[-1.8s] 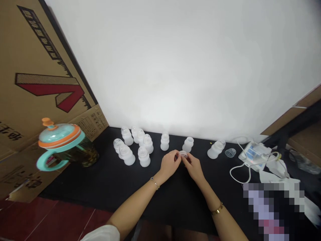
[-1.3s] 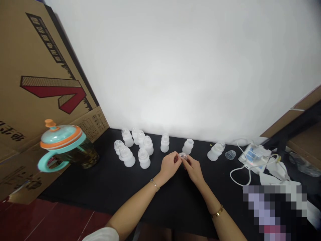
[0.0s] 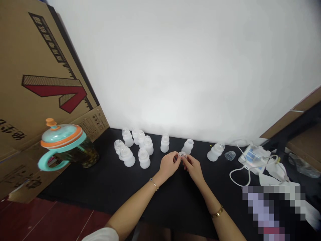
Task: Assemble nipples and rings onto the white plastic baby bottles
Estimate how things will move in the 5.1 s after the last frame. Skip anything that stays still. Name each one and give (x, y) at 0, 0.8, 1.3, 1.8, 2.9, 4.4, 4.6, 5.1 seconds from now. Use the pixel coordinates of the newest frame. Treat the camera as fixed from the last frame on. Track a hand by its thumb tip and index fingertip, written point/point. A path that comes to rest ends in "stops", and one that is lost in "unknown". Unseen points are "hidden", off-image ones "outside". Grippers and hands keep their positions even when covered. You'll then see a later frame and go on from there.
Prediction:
white bottle ring with clear nipple: (182, 155) (182, 155) (182, 155) (182, 155) (182, 158) (181, 156) (181, 156) (176, 151)
left hand: (180, 156)/(180, 158) (180, 157)/(178, 160) (180, 157)/(178, 161) (180, 158)/(178, 161) (179, 156)/(177, 163) (181, 153)/(180, 163) (181, 153)/(182, 160) (176, 148)/(180, 152)
right hand: (183, 156)/(181, 160) (182, 157)/(181, 161) (182, 157)/(181, 161) (182, 158)/(182, 162) (183, 157)/(184, 167) (192, 156)/(188, 163) (200, 151)/(196, 152) (189, 151)/(194, 145)

